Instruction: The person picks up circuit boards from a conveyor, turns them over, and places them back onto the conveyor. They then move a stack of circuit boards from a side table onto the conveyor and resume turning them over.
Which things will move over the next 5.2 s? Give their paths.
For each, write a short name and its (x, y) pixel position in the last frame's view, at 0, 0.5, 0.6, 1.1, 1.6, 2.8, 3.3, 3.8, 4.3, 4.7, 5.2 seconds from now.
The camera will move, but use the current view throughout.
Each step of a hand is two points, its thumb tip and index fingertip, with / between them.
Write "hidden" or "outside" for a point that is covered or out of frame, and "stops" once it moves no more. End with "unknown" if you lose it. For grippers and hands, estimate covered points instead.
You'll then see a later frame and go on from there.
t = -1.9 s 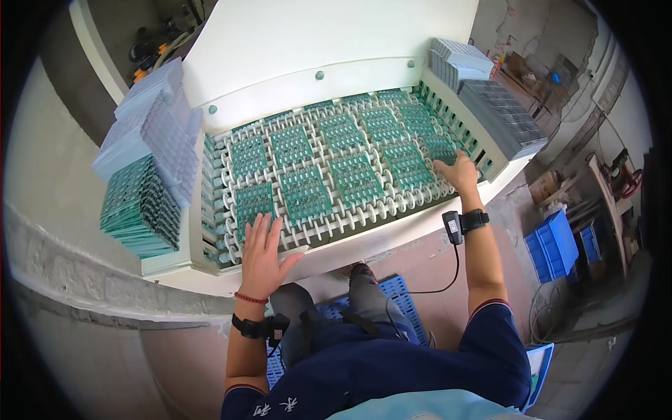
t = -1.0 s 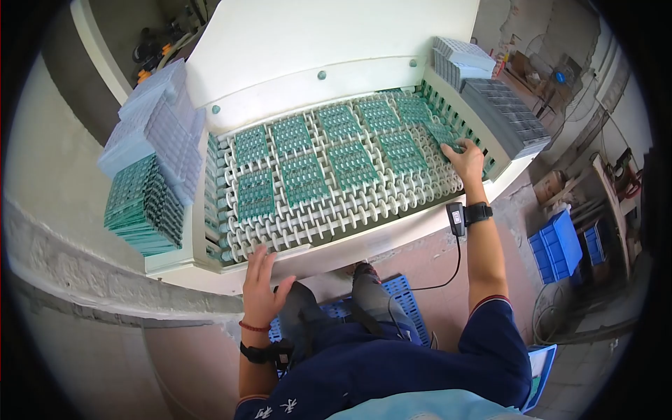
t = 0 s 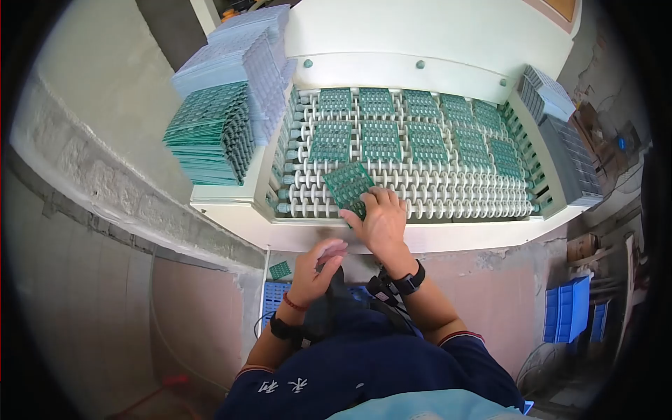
bunch of green circuit boards: (207, 113) (207, 113) (207, 113) (205, 116) (199, 137) (332, 229) (325, 234) (338, 230) (355, 227) (349, 234) (356, 226)
green circuit board: (350, 187) (325, 189) (323, 188) (325, 111) stops
green circuit board: hidden hidden hidden hidden hidden hidden (376, 153) (380, 127) stops
green circuit board: hidden hidden hidden hidden hidden hidden hidden (410, 165) (423, 136) stops
green circuit board: hidden hidden hidden hidden hidden hidden hidden hidden hidden (466, 146) (457, 133)
left hand: (337, 258)/(340, 241) (289, 253)/(290, 239) (259, 240)/(264, 223) (169, 155)/(196, 156) (169, 155)/(190, 156) (320, 241)/(330, 223) (308, 246)/(314, 228) (329, 239)/(333, 221) (344, 236)/(348, 220) (340, 241)/(345, 224) (354, 230)/(357, 217)
right hand: (349, 213)/(368, 200) (321, 215)/(325, 199) (315, 199)/(315, 179) (241, 134)/(250, 108) (267, 180)/(259, 163) (363, 238)/(370, 229) (397, 169)/(415, 163) (426, 172)/(428, 183) (391, 233)/(392, 230) (481, 152)/(481, 162) (441, 236)/(432, 175)

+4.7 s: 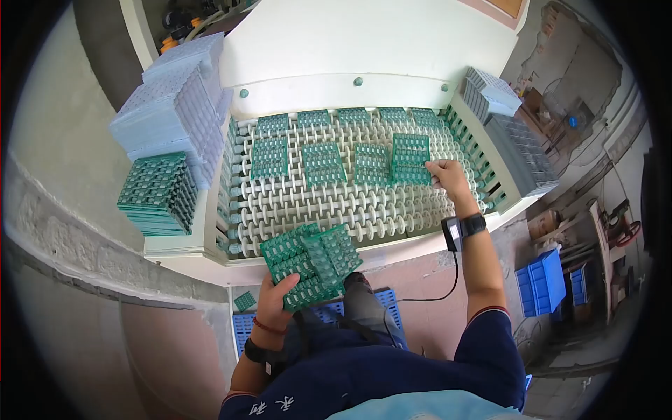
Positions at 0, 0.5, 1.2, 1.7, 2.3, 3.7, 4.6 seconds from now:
bunch of green circuit boards: (302, 267) (309, 258) (261, 291) (259, 297) (265, 281) (289, 275) (302, 266)
green circuit board: (411, 159) (400, 149) stops
green circuit board: (334, 252) (345, 250) (297, 220) (266, 221) (263, 156) stops
green circuit board: hidden hidden hidden hidden hidden (321, 183) (309, 155)
left hand: (295, 277)/(297, 259) (306, 264)/(308, 250) (241, 307)/(252, 286) (247, 312)/(255, 292) (262, 295)/(257, 275) (276, 287)/(277, 271) (283, 281)/(292, 263)
right hand: (426, 163)/(427, 172) (395, 256)/(378, 198) (299, 229)/(316, 206) (285, 253)/(276, 240) (298, 276)/(306, 282) (338, 214)/(330, 200) (466, 163)/(467, 168)

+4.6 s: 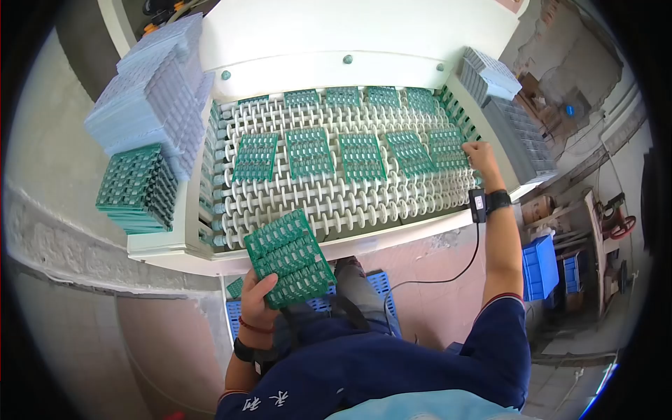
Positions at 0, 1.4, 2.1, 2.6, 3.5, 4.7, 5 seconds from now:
bunch of green circuit boards: (289, 258) (252, 271) (252, 278) (270, 272) (274, 281) (247, 276) (249, 273)
green circuit board: (447, 148) (413, 130) stops
green circuit board: hidden hidden (344, 193) (326, 142) stops
green circuit board: hidden hidden hidden (405, 173) (378, 104) stops
green circuit board: hidden hidden hidden hidden (451, 160) (403, 145) (403, 145)
green circuit board: hidden hidden hidden hidden hidden (257, 259) (309, 216)
left hand: (270, 276)/(279, 255) (247, 288)/(246, 267) (250, 288)/(248, 270) (258, 289)/(264, 266) (250, 302)/(263, 271) (251, 290)/(245, 267) (246, 290)/(239, 269)
right hand: (463, 146)/(463, 151) (283, 265)/(294, 271) (387, 188)/(391, 201) (421, 189)/(424, 184) (474, 174)/(476, 181) (303, 244)/(309, 249) (350, 207)/(356, 218)

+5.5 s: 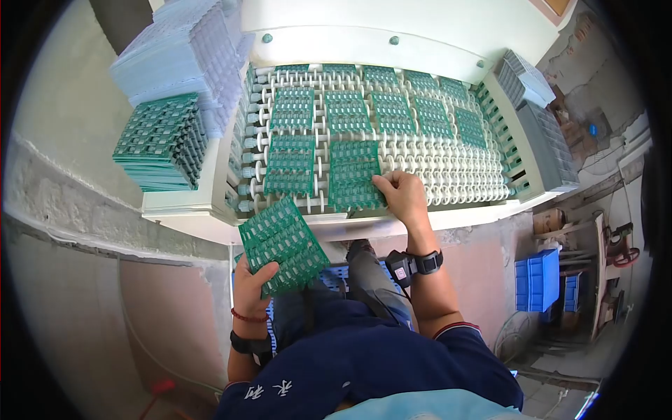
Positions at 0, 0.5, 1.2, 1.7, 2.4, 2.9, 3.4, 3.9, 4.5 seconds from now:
bunch of green circuit boards: (284, 246) (290, 246) (289, 249) (284, 255) (327, 235) (342, 232) (313, 241) (318, 247) (268, 269)
green circuit board: (355, 174) (367, 158) (359, 135) stops
green circuit board: hidden hidden hidden (354, 123) (440, 129) stops
left hand: (275, 264)/(272, 241) (281, 263)/(279, 242) (282, 268)/(278, 244) (275, 272)/(272, 249) (318, 251)/(315, 228) (333, 247)/(330, 227) (305, 258)/(299, 236) (311, 261)/(312, 239) (250, 282)/(255, 256)
right hand: (377, 177)/(383, 187) (390, 157)/(390, 169) (350, 167)/(368, 145) (353, 145)/(365, 131) (375, 240)/(375, 232) (375, 241)/(376, 241) (490, 153)/(497, 153) (353, 249)/(355, 250) (314, 204)/(314, 211)

